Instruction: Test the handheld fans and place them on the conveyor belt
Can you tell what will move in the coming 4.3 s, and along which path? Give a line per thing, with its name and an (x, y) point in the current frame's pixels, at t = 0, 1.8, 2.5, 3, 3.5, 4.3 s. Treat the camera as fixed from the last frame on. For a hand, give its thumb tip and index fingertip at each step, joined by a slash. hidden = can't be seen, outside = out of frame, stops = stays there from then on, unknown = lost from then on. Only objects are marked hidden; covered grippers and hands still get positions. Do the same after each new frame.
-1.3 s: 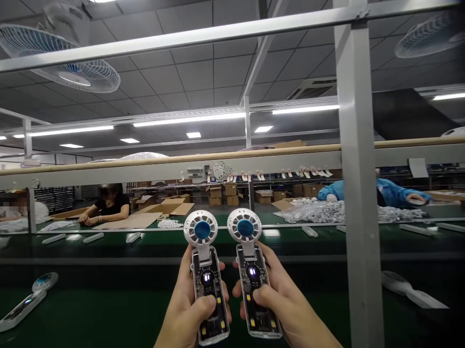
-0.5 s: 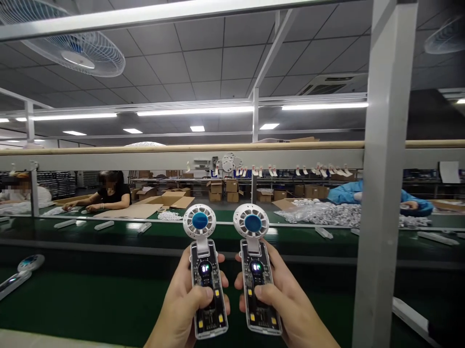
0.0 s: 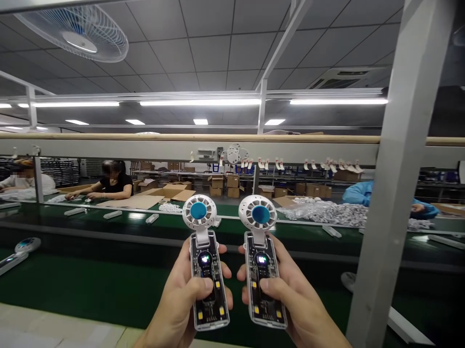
white handheld fan with blue center: (206, 264) (155, 256) (195, 284) (178, 280) (161, 303) (76, 287)
white handheld fan with blue center: (262, 264) (304, 274) (237, 305) stops
white handheld fan with blue center: (392, 317) hidden (286, 279) (283, 286) (265, 246) (224, 289)
left hand: (217, 272)/(216, 245) (187, 248)/(177, 252) (204, 278)/(194, 272) (182, 281)/(178, 275) (189, 267)/(186, 259) (224, 269)/(227, 278)
right hand: (256, 266)/(254, 235) (269, 260)/(279, 252) (270, 289)/(276, 273) (275, 268)/(275, 274) (265, 260)/(261, 236) (224, 324)/(218, 255)

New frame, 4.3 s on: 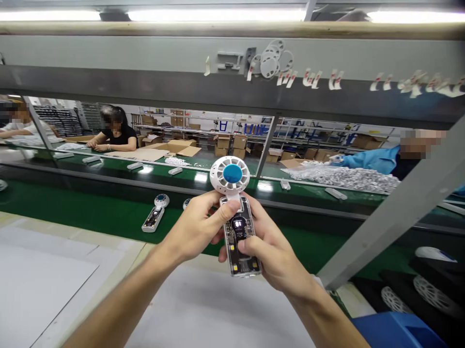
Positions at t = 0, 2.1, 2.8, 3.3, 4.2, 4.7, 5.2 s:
white handheld fan with blue center: (238, 217) (214, 196) (200, 218) (101, 216) stops
black smartphone: hidden hidden hidden hidden (297, 0) (290, 26) hidden
left hand: (240, 201)/(238, 211) (207, 191)/(198, 191) (196, 218)/(191, 211) (202, 227)/(211, 223) (203, 228)/(211, 227) stops
right hand: (235, 243)/(230, 192) (272, 211)/(259, 201) unknown

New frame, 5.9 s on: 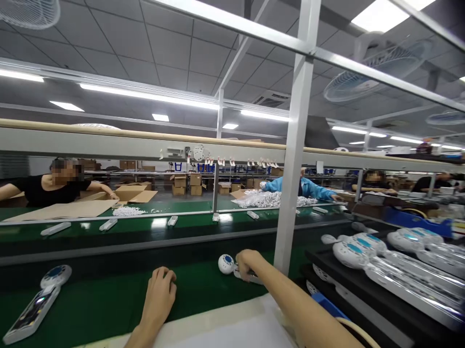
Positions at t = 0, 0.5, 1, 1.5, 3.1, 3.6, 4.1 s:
white handheld fan with blue center: (240, 270) (201, 266) (203, 226) (171, 267) (170, 271) (176, 260) (181, 250)
left hand: (170, 282)/(175, 282) (172, 281)/(176, 283) (175, 268)/(179, 266) (149, 233)/(165, 245) (191, 242)/(189, 247) unknown
right hand: (233, 265)/(236, 262) (203, 271)/(202, 274) (211, 247)/(206, 220) (188, 296)/(168, 257) (183, 283)/(179, 237) (215, 235)/(210, 229) (218, 238)/(213, 239)

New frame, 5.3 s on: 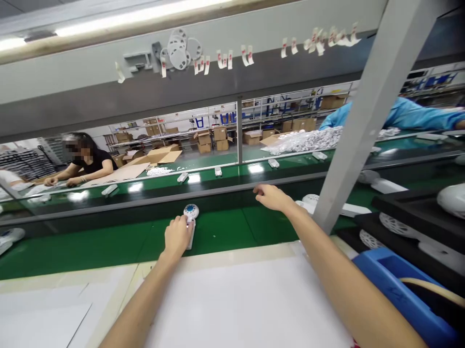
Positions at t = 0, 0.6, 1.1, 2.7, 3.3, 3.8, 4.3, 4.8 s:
white handheld fan with blue center: (190, 224) (180, 223) outside stops
white handheld fan with blue center: (305, 206) (275, 205) (239, 209) (185, 197) (180, 199) (171, 195) stops
white handheld fan with blue center: (343, 208) (343, 208) (343, 208) (250, 189) (221, 186) (209, 180) stops
left hand: (191, 222)/(189, 222) (184, 229)/(179, 228) (224, 229)/(220, 212) (212, 217)/(189, 180) (204, 210)/(190, 182) (199, 210)/(182, 177) (197, 208)/(182, 176) (200, 212)/(184, 179)
right hand: (254, 196)/(254, 192) (265, 205)/(269, 198) (233, 212)/(225, 189) (253, 181)/(244, 191) (231, 194)/(225, 174) (223, 199)/(224, 159) (226, 197)/(227, 158) (225, 202)/(223, 163)

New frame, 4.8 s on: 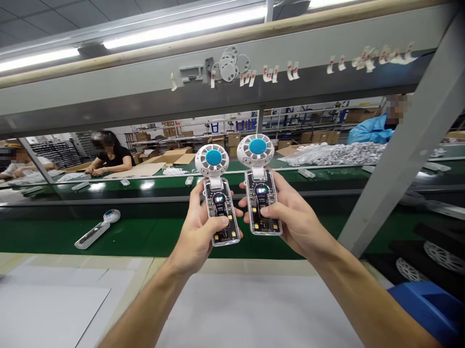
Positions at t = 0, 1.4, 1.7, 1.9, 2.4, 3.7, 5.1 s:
white handheld fan with blue center: (218, 196) (172, 208) (93, 214) (160, 208) (207, 215) (176, 226) (123, 243)
white handheld fan with blue center: (260, 186) (298, 203) (280, 209) (274, 210) (268, 213) (244, 226) (244, 226)
white handheld fan with blue center: (233, 224) (233, 224) (233, 224) (233, 224) (233, 224) (233, 224) (174, 185)
white handheld fan with blue center: hidden hidden hidden hidden (397, 219) (397, 219) (291, 212)
left hand: (232, 214)/(214, 181) (196, 193)/(189, 200) (138, 191)/(131, 204) (181, 188)/(175, 196) (211, 206)/(213, 209) (184, 229)/(180, 224) (173, 181)/(186, 173)
right hand: (257, 208)/(252, 169) (285, 189)/(291, 193) unknown

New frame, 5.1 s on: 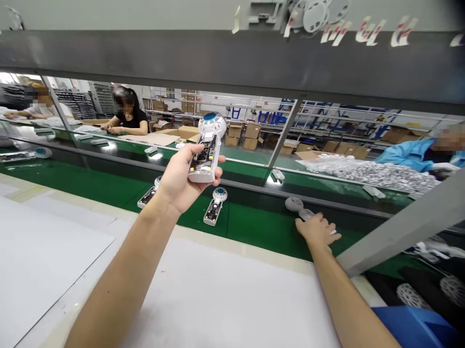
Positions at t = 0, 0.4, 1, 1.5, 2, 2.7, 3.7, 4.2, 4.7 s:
white handheld fan with blue center: (206, 149) (208, 152) (238, 158) (252, 162) (256, 164) (256, 167) (250, 161) (209, 165) (223, 171)
white handheld fan with blue center: (305, 213) (289, 221) (312, 180) (337, 166) (332, 168) (339, 174) (329, 168) (404, 250) hidden
left hand: (201, 147)/(216, 143) (204, 150)/(217, 147) (247, 175)/(236, 148) (266, 188)/(247, 148) (272, 190)/(252, 149) (276, 190)/(252, 153) (273, 184)/(245, 150) (234, 170)/(225, 169) (245, 179)/(233, 174)
right hand: (300, 217)/(319, 215) (286, 223)/(293, 219) (286, 188)/(283, 182) (306, 186)/(314, 153) (290, 190)/(308, 148) (298, 193)/(295, 152) (303, 189)/(305, 152) (343, 189)/(330, 196) unknown

